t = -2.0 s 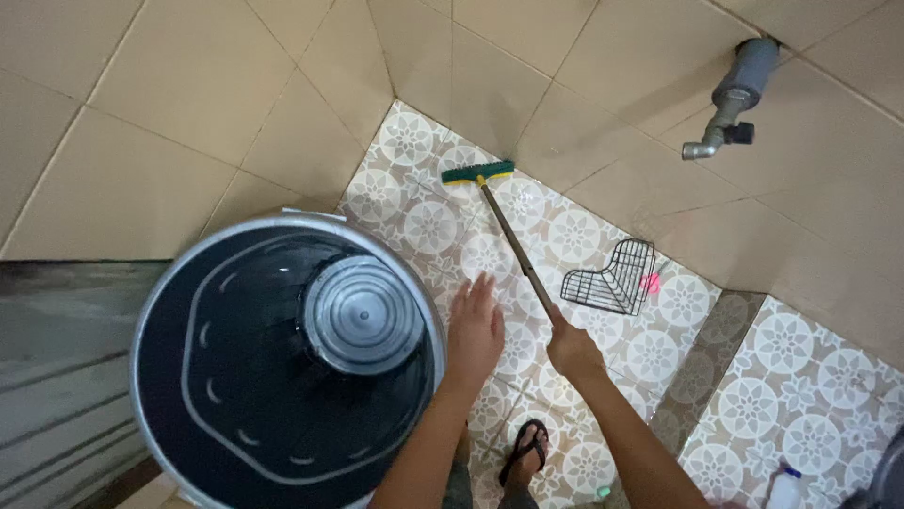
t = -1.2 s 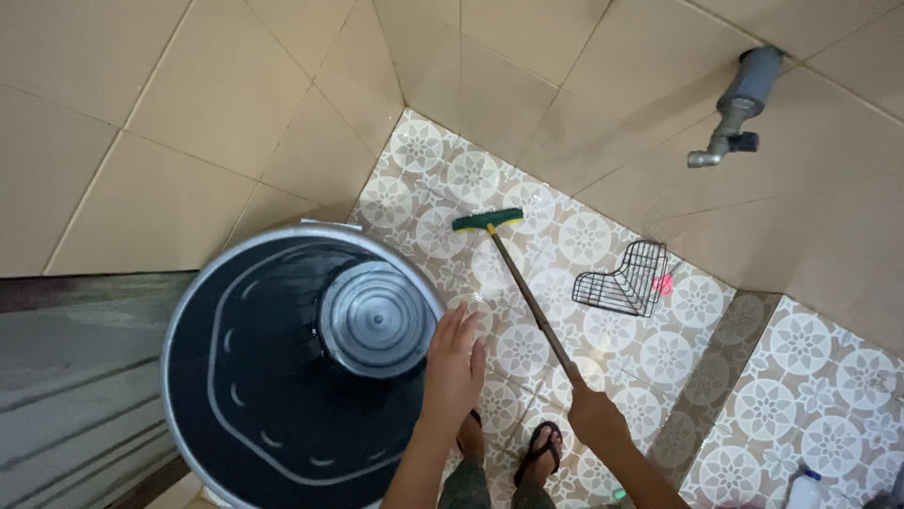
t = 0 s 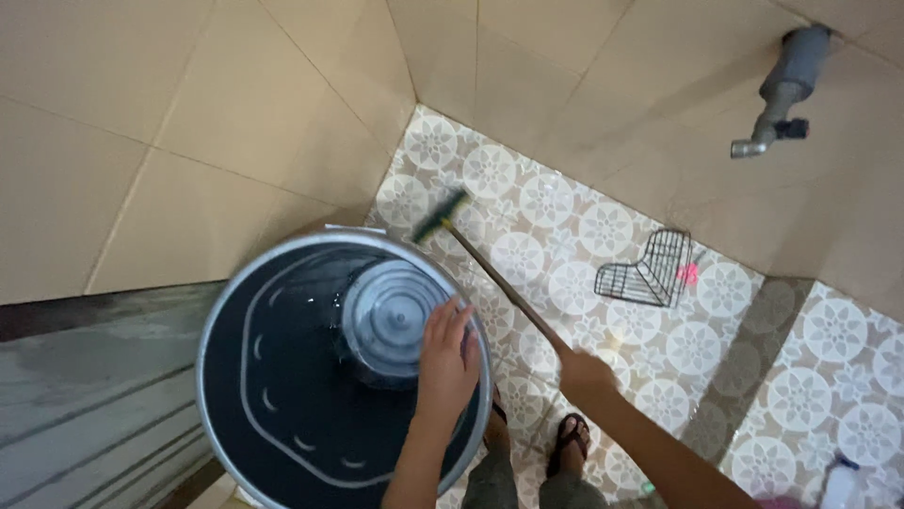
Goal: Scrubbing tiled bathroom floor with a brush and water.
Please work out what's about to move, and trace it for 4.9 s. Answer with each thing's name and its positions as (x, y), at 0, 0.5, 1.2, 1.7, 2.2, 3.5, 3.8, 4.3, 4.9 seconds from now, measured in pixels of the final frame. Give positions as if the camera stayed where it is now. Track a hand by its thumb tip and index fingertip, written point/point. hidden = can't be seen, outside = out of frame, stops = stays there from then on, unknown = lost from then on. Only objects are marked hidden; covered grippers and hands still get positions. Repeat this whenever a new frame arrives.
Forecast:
long-handled green and yellow scrub brush: (511, 294) (456, 241) (485, 245) (502, 256) (579, 315) (653, 382) (681, 405) (684, 357) (706, 247)
left hand: (472, 337)/(469, 308) (453, 326)/(449, 297) (456, 320)/(450, 296) (443, 336)/(440, 310) (486, 342)/(480, 316) (560, 429)/(555, 401) (563, 459)/(559, 431) (576, 470)/(573, 432) (570, 319)/(579, 275)
right hand: (566, 366)/(553, 329) (501, 303)/(491, 271) (523, 305)/(516, 274) (549, 329)/(540, 293) (634, 396)/(636, 385) (692, 478)/(690, 434) (725, 482)/(721, 458) (720, 457)/(724, 471) (714, 335)/(729, 349)

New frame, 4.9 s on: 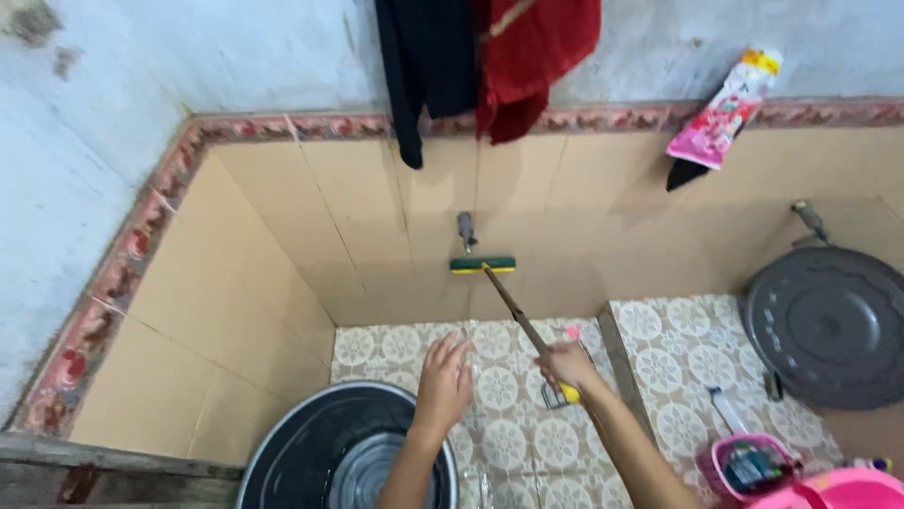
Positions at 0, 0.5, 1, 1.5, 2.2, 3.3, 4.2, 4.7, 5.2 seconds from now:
long-handled green and yellow scrub brush: (521, 318) (530, 325) (568, 336) (632, 337) (671, 329) (637, 320) (644, 304) (656, 298) (730, 289)
left hand: (467, 366)/(467, 344) (452, 387)/(450, 366) (503, 377)/(504, 357) (570, 369)/(569, 348) (610, 354)/(611, 335) (502, 372)/(503, 350) (536, 344)/(536, 324) (553, 341)/(556, 324) (639, 303)/(642, 288)
right hand: (534, 360)/(542, 365) (555, 369)/(549, 366) (582, 378)/(584, 389) (652, 388)/(651, 393) (706, 388)/(704, 389) (645, 355)/(647, 359) (663, 373)/(660, 365) (657, 359)/(662, 359) (733, 343)/(738, 349)

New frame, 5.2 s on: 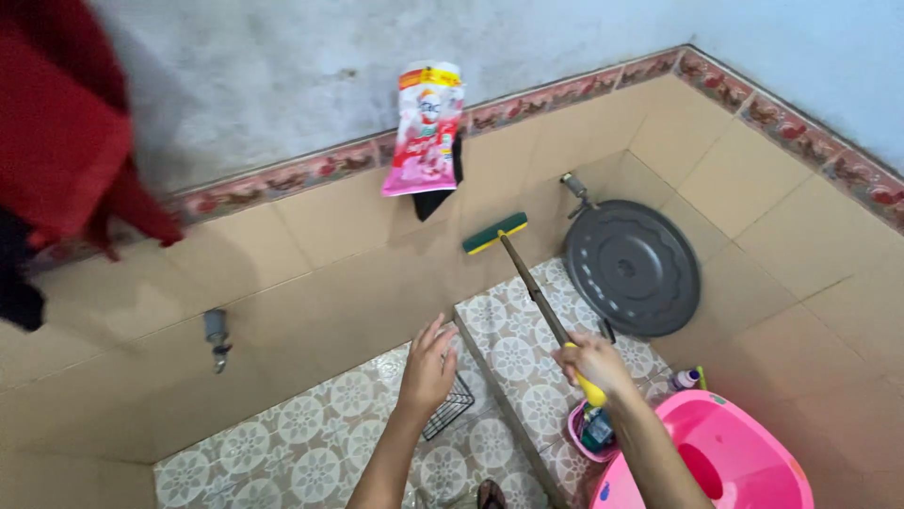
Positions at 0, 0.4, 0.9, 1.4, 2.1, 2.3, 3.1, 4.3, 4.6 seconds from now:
long-handled green and yellow scrub brush: (538, 296) (580, 268) (576, 271) (549, 290) (539, 288) (523, 278) (529, 301) (476, 319) (486, 319)
left hand: (453, 350)/(454, 330) (499, 317)/(498, 302) (492, 331)/(490, 314) (469, 337)/(465, 320) (480, 308)/(479, 295) (472, 294)/(474, 283) (443, 288)/(446, 278) (422, 313)/(424, 299) (428, 338)/(427, 323)
right hand: (554, 352)/(560, 356) (588, 314)/(593, 315) (583, 302)/(576, 303) (554, 316)/(554, 319) (549, 336)/(555, 336) (522, 314)/(526, 316) (530, 325)/(532, 329) (475, 349)/(475, 352) (513, 373)/(507, 366)

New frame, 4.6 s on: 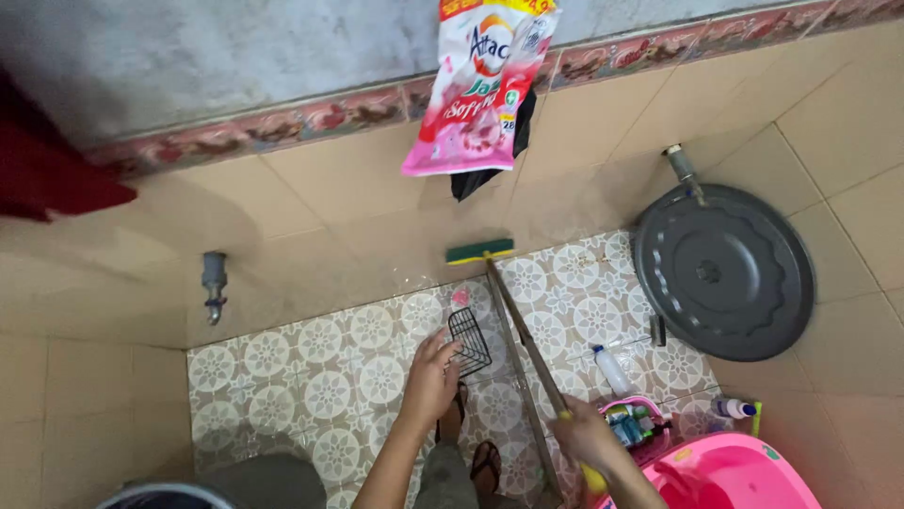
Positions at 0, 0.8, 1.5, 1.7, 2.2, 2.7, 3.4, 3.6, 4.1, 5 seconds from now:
long-handled green and yellow scrub brush: (530, 344) (480, 375) (393, 403) (396, 418) (411, 375) (405, 394) (472, 388) (466, 402) (465, 383) (459, 379)
left hand: (455, 364)/(457, 343) (465, 427)/(463, 410) (412, 421)/(419, 424) (410, 439)/(414, 446) outside/(420, 497) (422, 479)/(413, 470) (327, 463)/(321, 444) (333, 466)/(330, 445) (350, 468)/(347, 447) (350, 469)/(349, 450)
right hand: (549, 424)/(543, 408) (504, 434)/(512, 436) (434, 437)/(445, 412) (438, 376)/(438, 381) (424, 298)/(411, 311) (404, 403)/(403, 407) (475, 411)/(481, 418) (472, 437)/(479, 443) (463, 416)/(470, 414) (461, 411)/(461, 398)

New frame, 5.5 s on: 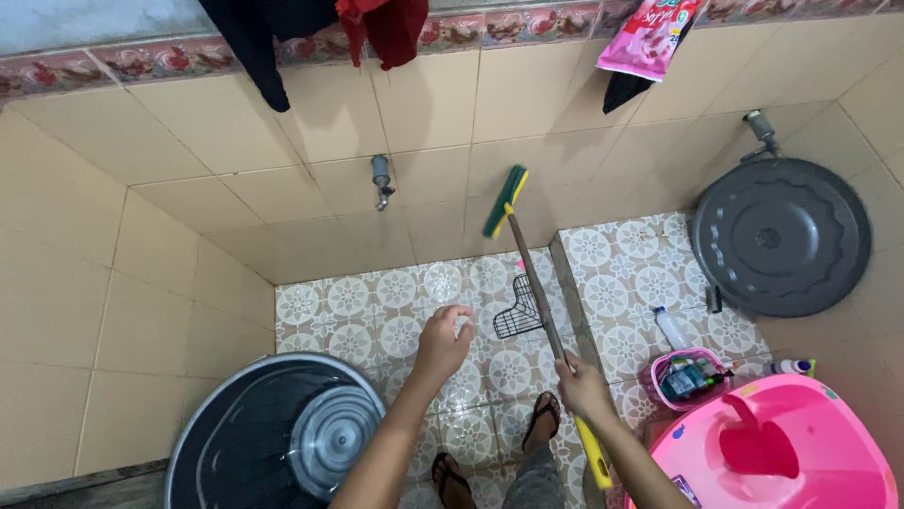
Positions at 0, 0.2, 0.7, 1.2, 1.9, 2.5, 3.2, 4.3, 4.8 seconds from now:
long-handled green and yellow scrub brush: (548, 322) (525, 303) (531, 292) (549, 274) (593, 269) (566, 246) (620, 258) (617, 245) (508, 301)
left hand: (469, 324)/(466, 312) (465, 328)/(463, 315) (442, 332)/(440, 322) (438, 322)/(435, 313) (455, 321)/(453, 311) (457, 314)/(455, 304) (497, 296)/(494, 284) (483, 337)/(479, 326) (383, 406)/(379, 393)
right hand: (555, 360)/(554, 355) (527, 329)/(526, 329) (532, 325)/(535, 324) (565, 304)/(559, 300) (604, 292)/(606, 298) (577, 257)/(575, 256) (652, 277)/(644, 272) (650, 257)/(658, 271) (517, 333)/(522, 341)

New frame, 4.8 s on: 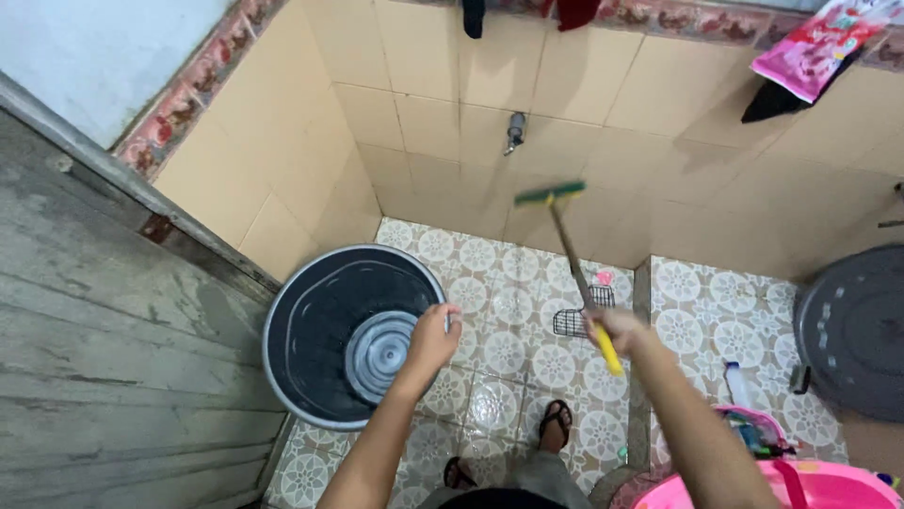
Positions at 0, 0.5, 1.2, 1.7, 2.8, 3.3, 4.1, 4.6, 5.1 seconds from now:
long-handled green and yellow scrub brush: (581, 279) (511, 246) (465, 170) (439, 137) (420, 87) (412, 66) (363, 129) (368, 149) (368, 173)
left hand: (458, 320)/(456, 310) (440, 311)/(440, 300) (370, 230)/(368, 223) (319, 169)/(320, 162) (324, 139)/(324, 133) (333, 153)/(334, 147) (322, 204)/(321, 196) (316, 225)/(315, 218) (305, 216)/(305, 210)
right hand: (581, 310)/(585, 317) (518, 270)/(516, 273) (470, 199)/(477, 197) (452, 159)/(455, 165) (447, 115)/(435, 110) (444, 110)/(438, 107) (376, 165)/(380, 161) (381, 181)/(383, 175) (378, 201)/(377, 208)

